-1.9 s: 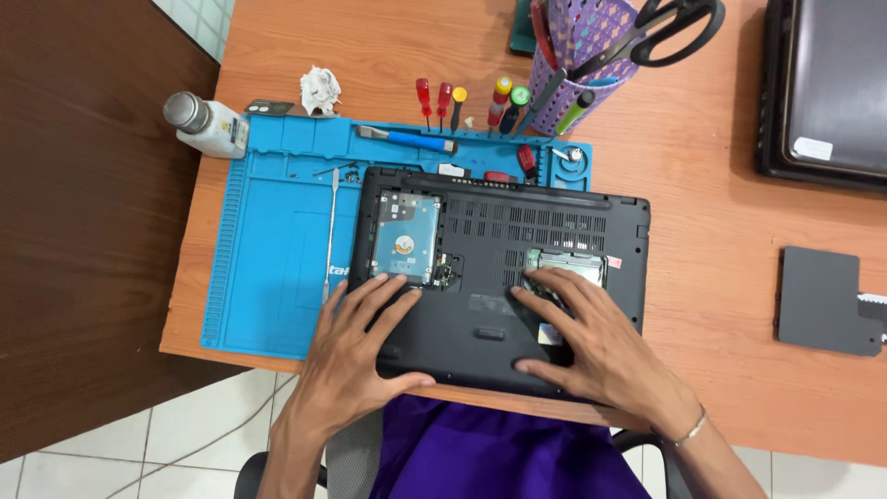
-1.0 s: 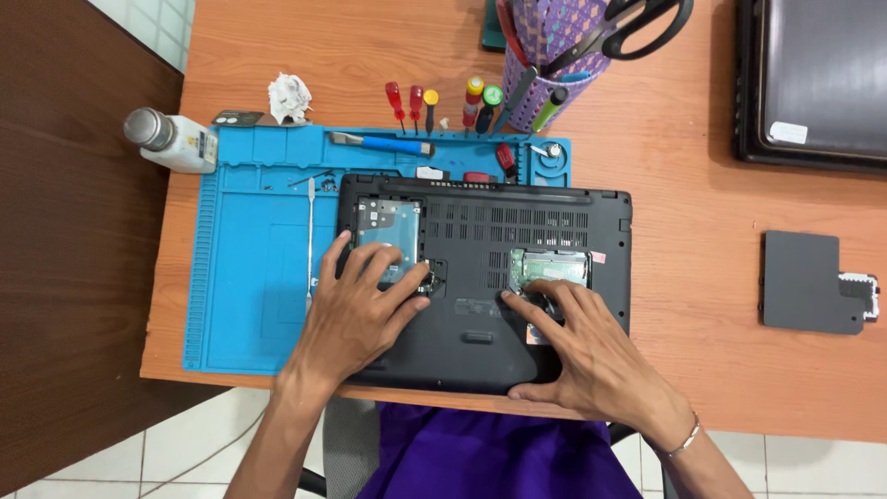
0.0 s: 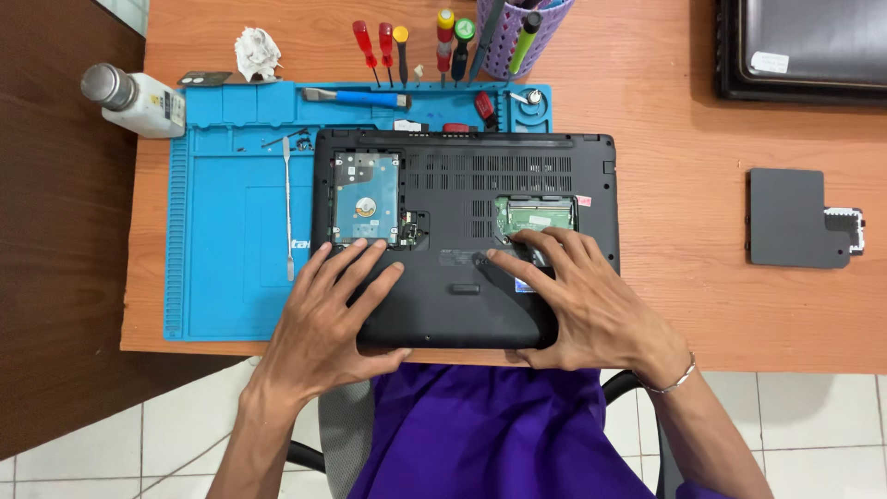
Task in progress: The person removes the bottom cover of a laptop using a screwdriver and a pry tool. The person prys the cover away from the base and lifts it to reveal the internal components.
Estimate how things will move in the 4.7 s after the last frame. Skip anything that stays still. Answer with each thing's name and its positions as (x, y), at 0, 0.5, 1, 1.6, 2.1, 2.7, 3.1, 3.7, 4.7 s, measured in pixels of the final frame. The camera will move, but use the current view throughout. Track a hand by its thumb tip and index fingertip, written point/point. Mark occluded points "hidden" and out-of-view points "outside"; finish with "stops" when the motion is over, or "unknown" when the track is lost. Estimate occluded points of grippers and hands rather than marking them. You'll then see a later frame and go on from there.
thin metal pry tool: (288, 209) (288, 209) (288, 209) (279, 212) (263, 292) (258, 336) (254, 341) (314, 306) (292, 311)
left hand: (405, 355)/(398, 268) (408, 357)/(393, 274) (405, 359)/(392, 275) (279, 219)/(274, 203) (258, 287)/(258, 296) (261, 334)/(256, 341) (257, 338)/(253, 342) (317, 311)/(318, 296) (331, 317)/(308, 294)
right hand: (517, 362)/(495, 250) (518, 360)/(498, 255) (500, 350)/(491, 242) (398, 363)/(372, 264) (378, 359)/(362, 260) (368, 352)/(354, 260) (368, 347)/(356, 267) (582, 272)/(625, 233) (641, 299)/(651, 253)

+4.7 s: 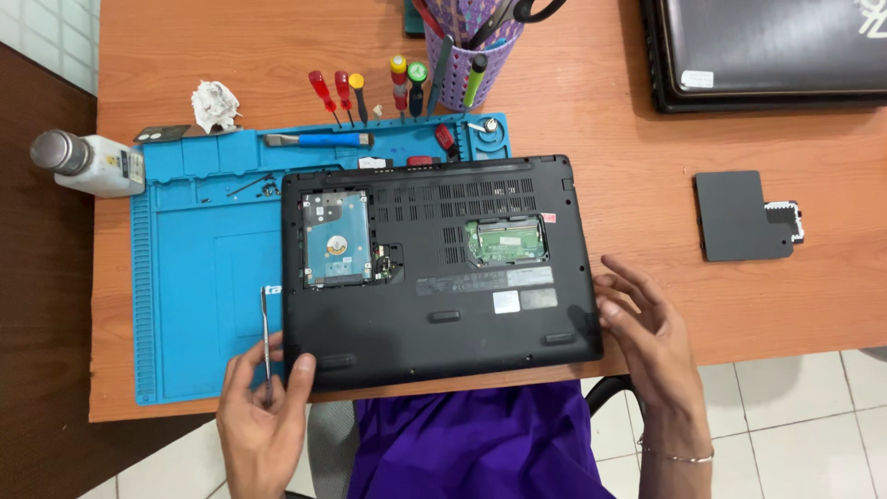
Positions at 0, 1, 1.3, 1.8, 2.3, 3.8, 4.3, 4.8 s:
black laptop bottom cover: (438, 270) (439, 273) (430, 266) (434, 270) (424, 267) stops
thin metal pry tool: (266, 358) (273, 370) (346, 385) (458, 402) (450, 417) (501, 350) (502, 302) (505, 241)
left hand: (307, 358)/(281, 338) (347, 396)/(270, 337) (402, 392)/(356, 351) (479, 377)/(481, 361) (468, 376)/(477, 366) (531, 367)/(520, 321) (525, 309)/(506, 283) (517, 248)/(501, 250)
right hand: (603, 307)/(607, 262) (617, 332)/(600, 278) (610, 339)/(591, 274) (563, 371)/(585, 273) (540, 359)/(550, 299) (542, 367)/(545, 310) (540, 368)/(542, 315) (541, 369)/(544, 308)

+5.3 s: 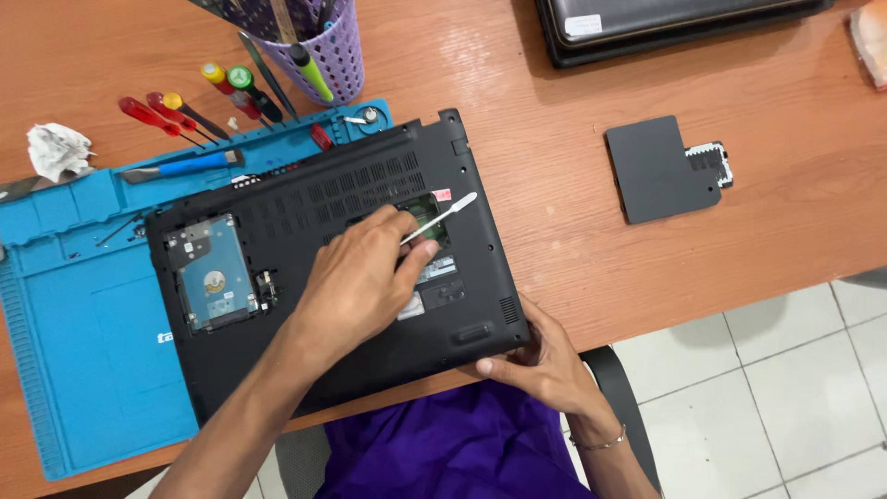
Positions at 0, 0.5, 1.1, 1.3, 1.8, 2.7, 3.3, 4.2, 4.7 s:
black laptop bottom cover: (333, 268) (339, 273) (346, 274) (352, 271) (380, 280) (368, 289) (373, 291) (330, 308) (341, 309)
thin metal pry tool: (398, 245) (407, 245) (414, 246) (343, 243) (122, 227) (145, 191) stops
left hand: (430, 246)/(414, 244) (430, 245)/(419, 244) (430, 248)/(418, 240) (324, 258)/(334, 246) (99, 238)/(111, 223) (167, 288)/(158, 276) (178, 289)/(159, 278) (177, 332)/(170, 331) (163, 326)/(153, 322)
right hand: (482, 368)/(483, 295) (508, 325)/(506, 302) (510, 284)/(506, 254) (507, 271)/(502, 246) (516, 253)/(513, 234) (531, 257)/(532, 230) (536, 259)/(529, 223) (490, 291)/(493, 232) (499, 282)/(498, 235)

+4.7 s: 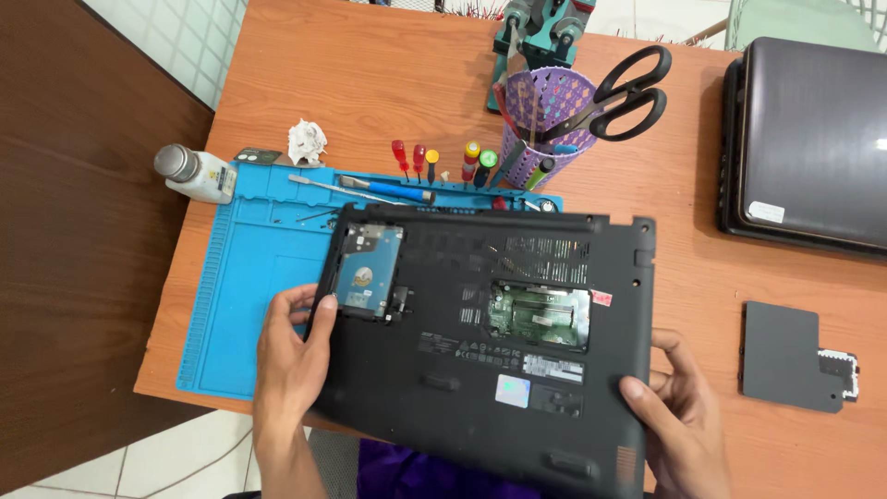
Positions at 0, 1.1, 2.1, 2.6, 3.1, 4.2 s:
black laptop bottom cover: (474, 347) (577, 341) (787, 424) (859, 491) outside (718, 228)
left hand: (329, 299)/(313, 291) (443, 327)/(427, 303) (666, 427)/(654, 419) (687, 351)/(700, 323) (719, 389)/(769, 326) (623, 187)/(625, 185)
right hand: (628, 384)/(634, 340) (772, 391)/(768, 370) outside outside outside (792, 408)/(833, 363)

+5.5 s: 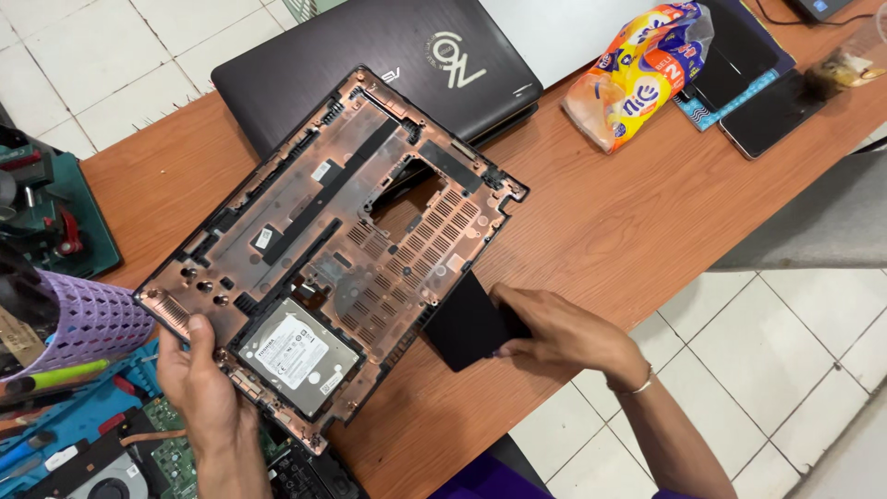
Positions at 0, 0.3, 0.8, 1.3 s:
black laptop bottom cover: (337, 258) (352, 261) (473, 309) (468, 294)
small black access panel: (474, 322) (557, 338) (484, 265) (466, 257)
left hand: (198, 316)/(195, 295) (219, 312)/(211, 288) (362, 319)/(365, 297) (367, 314)/(360, 309)
right hand: (501, 361)/(504, 319) (597, 325)/(585, 315) (521, 253)/(509, 242) (499, 245)/(498, 237)

